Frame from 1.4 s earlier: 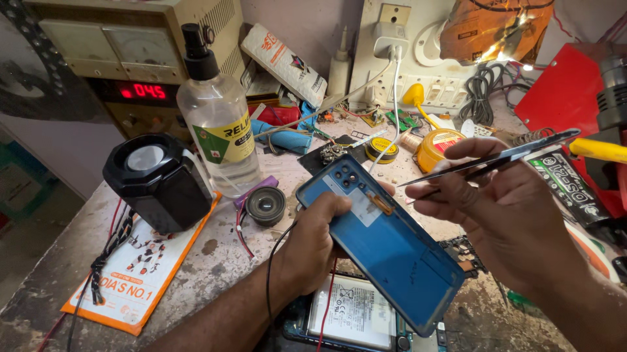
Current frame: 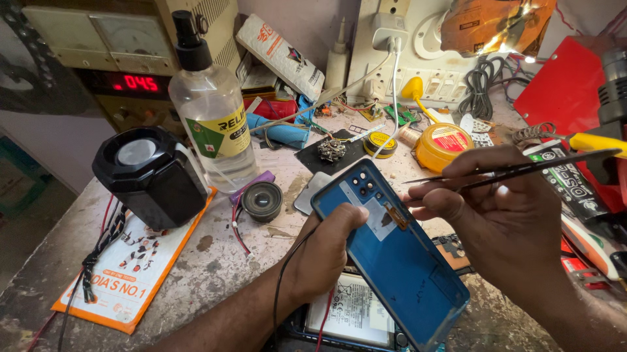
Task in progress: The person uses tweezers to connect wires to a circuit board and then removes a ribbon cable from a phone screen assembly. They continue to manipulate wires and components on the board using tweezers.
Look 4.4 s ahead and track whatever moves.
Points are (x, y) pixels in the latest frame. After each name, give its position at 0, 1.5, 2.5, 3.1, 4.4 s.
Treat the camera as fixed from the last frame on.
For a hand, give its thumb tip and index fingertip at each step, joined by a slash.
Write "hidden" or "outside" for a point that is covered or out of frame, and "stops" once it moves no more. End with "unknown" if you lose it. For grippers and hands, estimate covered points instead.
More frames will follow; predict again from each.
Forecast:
black tweezers: (514, 169) (499, 165) (470, 158) (447, 213) (435, 189)
small orange ribbon cable: (395, 216) (393, 216) (390, 216) (381, 208) (388, 211)
left hand: (358, 211)/(374, 225) (357, 208)/(372, 223) (356, 207)/(371, 219) (347, 200)/(366, 214) (358, 207)/(383, 210)
right hand: (433, 190)/(452, 167) (432, 185)/(448, 166) (440, 169)/(438, 164) (414, 221)/(403, 192) (405, 210)/(408, 207)

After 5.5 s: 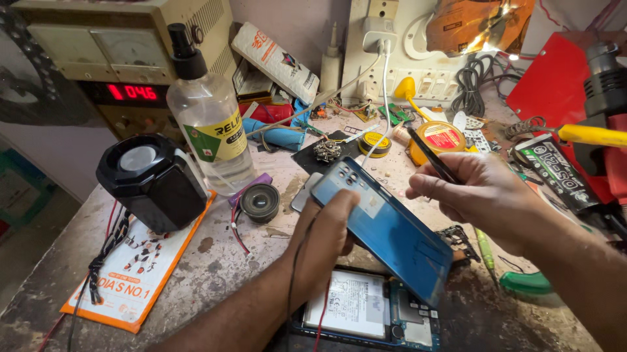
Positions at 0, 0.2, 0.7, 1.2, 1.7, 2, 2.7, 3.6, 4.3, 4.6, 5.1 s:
blue phone back cover: (384, 230) (386, 228) (449, 212) (418, 209) (416, 216) stops
black tweezers: (439, 164) (417, 191) (472, 171) (433, 167) (421, 188) (408, 203) (395, 281) (387, 288) (408, 200) (419, 177) (411, 200)
small orange ribbon cable: hidden hidden hidden hidden hidden hidden (362, 191) (368, 193) (374, 203) (377, 207) (387, 232)
black power lead: (293, 266) (289, 260) (276, 260) (282, 263) (312, 270) (316, 267) (287, 255) (288, 254) (293, 255) (313, 267) (354, 293)
red power lead: (323, 308) (325, 307) (314, 305) (308, 312) (289, 325) (284, 324) outside (282, 325) (279, 320) (277, 328) (273, 350)
left hand: (352, 193)/(356, 212) (351, 181)/(358, 200) (320, 156)/(341, 184) (342, 168)/(358, 197) (377, 208)/(374, 221) (387, 239)/(369, 244) (355, 191)/(351, 204) (358, 194)/(356, 207) (363, 193)/(361, 212) (380, 221)/(358, 202) (378, 239)/(373, 233)
right hand: (410, 182)/(408, 188) (411, 204)/(412, 211) (459, 186)/(460, 189) (418, 179)/(424, 181) (404, 211)/(395, 211) (390, 228)/(387, 228) (398, 302)/(392, 284) (396, 314)/(381, 285) (398, 222)/(391, 214) (400, 201)/(396, 192) (401, 228)/(395, 219)

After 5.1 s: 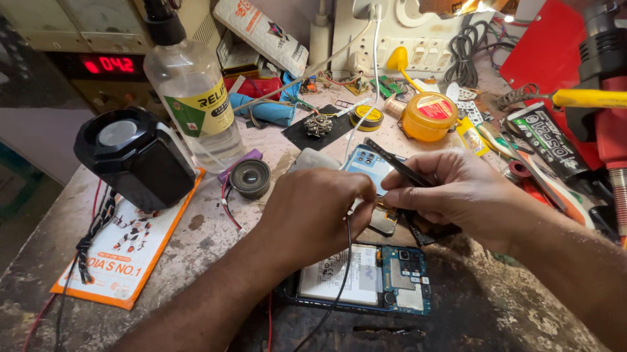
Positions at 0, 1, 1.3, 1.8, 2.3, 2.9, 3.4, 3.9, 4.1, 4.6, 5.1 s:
black tweezers: (404, 170) (402, 210) (398, 223) (422, 242) (434, 271) (423, 273) (414, 253) (422, 256) (422, 259) (411, 264) (406, 259)
small orange ribbon cable: (380, 202) (380, 233) (380, 245) (381, 254) (381, 256) (385, 257) (383, 258) (386, 258) (386, 258) (384, 260) (381, 258)
black power lead: (348, 262) (328, 265) (332, 268) (342, 281) (347, 281) (349, 281) (349, 278) (350, 278) (351, 279) (349, 278) (345, 277)
red power lead: (269, 318) (272, 312) (272, 316) (267, 331) (267, 339) (267, 338) (267, 336) stops
left hand: (371, 210)/(367, 204) (375, 233)/(359, 242) (374, 245)/(354, 241) (371, 250)/(362, 250) (371, 249)/(360, 253) (370, 251)/(361, 253) (371, 251)/(360, 253) (369, 254)/(359, 256) (370, 252)/(359, 254) stops
right hand: (394, 198)/(388, 190) (394, 229)/(393, 211) (396, 241)/(391, 228) (429, 259)/(398, 242) (458, 262)/(404, 253) (450, 265)/(392, 255) (437, 258)/(393, 253) (442, 256)/(395, 250) (445, 258)/(394, 254) (438, 263)/(393, 256) (426, 261)/(391, 254)

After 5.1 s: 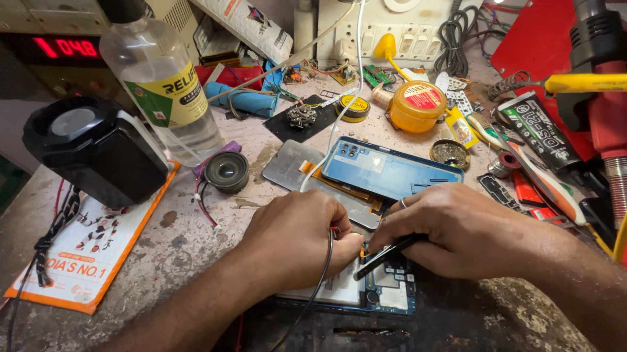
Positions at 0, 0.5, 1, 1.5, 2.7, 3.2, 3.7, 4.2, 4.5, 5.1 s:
black tweezers: (389, 252) (405, 247) (402, 251) (395, 249) (390, 261) (397, 255) (400, 253) (394, 258) (387, 271) (409, 256)
right hand: (410, 255)/(374, 247) (424, 250)/(381, 241) (426, 250)/(377, 245) (421, 251)/(374, 245) (420, 259)/(376, 252) (422, 254)/(376, 247) (419, 255)/(377, 245) (418, 257)/(372, 249) (419, 262)/(370, 250) (431, 249)/(380, 244)

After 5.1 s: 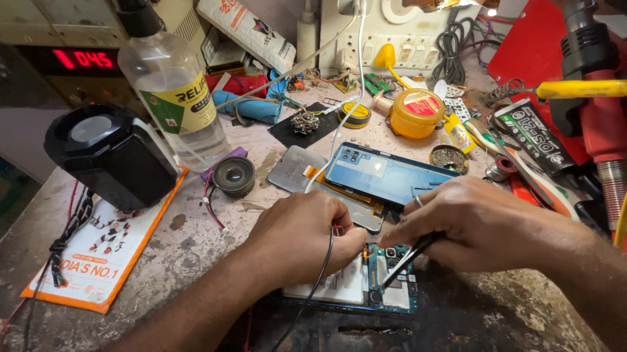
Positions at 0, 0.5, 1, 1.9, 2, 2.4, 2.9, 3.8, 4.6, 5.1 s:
black tweezers: (411, 255) (400, 254) (393, 265) (431, 186) (414, 216) (451, 169) (455, 177) (446, 212) (475, 247) (465, 290)
black power lead: (323, 268) (324, 267) (318, 267) (285, 252) (294, 259) (359, 190) (341, 255) (376, 275) (440, 303) (444, 323)
red power lead: (250, 328) (252, 326) (256, 323) (306, 309) (305, 320) (312, 307) (300, 309) (292, 299) (276, 315) (276, 315)
left hand: (357, 238)/(336, 245) (357, 229)/(345, 229) (363, 218)/(348, 219) (376, 178)/(383, 160) (386, 196)/(379, 151) (381, 226)/(387, 167) (388, 213)/(391, 173) (349, 175)/(354, 167) (335, 141)/(340, 161) (363, 171)/(358, 187)
right hand: (433, 248)/(383, 244) (423, 257)/(376, 248) (421, 263)/(377, 251) (401, 208)/(387, 202) (385, 230)/(379, 218) (406, 189)/(396, 177) (410, 197)/(402, 179) (417, 212)/(403, 195) (436, 260)/(419, 242) (437, 296)/(415, 286)

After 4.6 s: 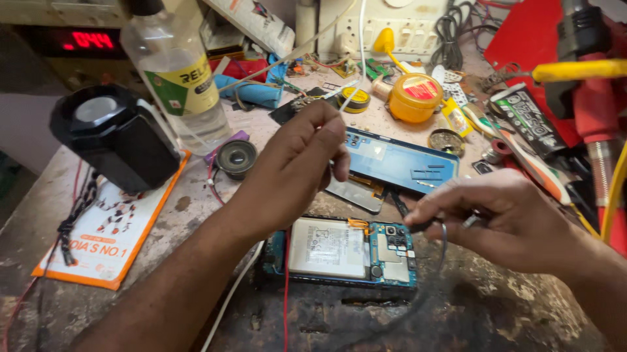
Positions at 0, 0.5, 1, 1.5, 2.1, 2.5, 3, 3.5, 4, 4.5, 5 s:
black tweezers: (470, 221) (461, 261) (469, 235) (470, 242) (447, 234) (445, 242) (445, 241) (433, 243) (458, 240) (450, 238) (446, 251)
black power lead: (437, 274) (441, 292) (452, 269) (446, 277) (411, 291) (396, 301) (413, 293) (383, 288) (408, 306) (421, 297) (423, 289)
red power lead: (286, 284) (285, 285) (250, 255) (251, 272) (239, 283) (272, 300) (274, 290) (281, 308) (278, 302) (280, 298) (281, 295)
left hand: (341, 119)/(345, 140) (366, 149)/(361, 166) (279, 82)/(309, 83) (327, 129)/(352, 126) (329, 165)/(329, 162) (350, 171)/(367, 174) (343, 157)/(365, 168) (392, 264)/(396, 234) (374, 191)/(386, 190) (374, 185)/(384, 192) (374, 188)/(385, 196)
right hand: (433, 234)/(418, 218) (435, 268)/(414, 259) (445, 234)/(431, 230) (445, 244)/(429, 237) (429, 242)/(414, 229) (426, 259)/(407, 245) (419, 251)/(403, 237) (413, 257)/(407, 239) (437, 256)/(416, 244) (446, 250)/(422, 243) (448, 249)/(419, 247)

